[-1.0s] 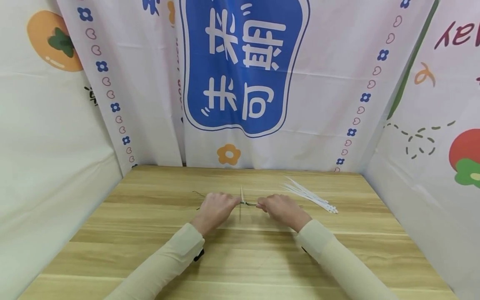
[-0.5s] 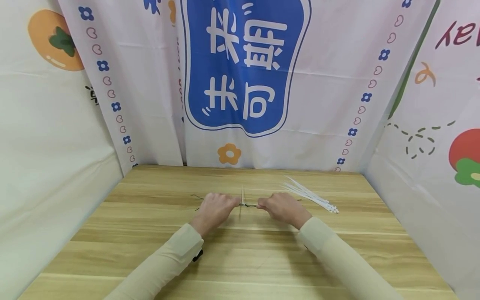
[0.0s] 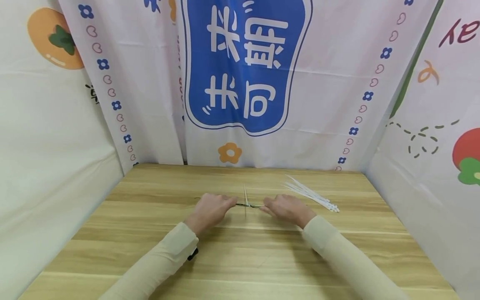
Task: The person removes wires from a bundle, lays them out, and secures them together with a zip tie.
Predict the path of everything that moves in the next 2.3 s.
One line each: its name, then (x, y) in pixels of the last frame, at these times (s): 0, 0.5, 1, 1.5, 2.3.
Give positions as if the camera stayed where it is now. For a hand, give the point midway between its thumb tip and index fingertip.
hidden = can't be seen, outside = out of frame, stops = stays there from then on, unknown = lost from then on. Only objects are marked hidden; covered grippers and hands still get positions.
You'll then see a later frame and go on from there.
left hand: (224, 204) (223, 208) (222, 208) (224, 211) (224, 215)

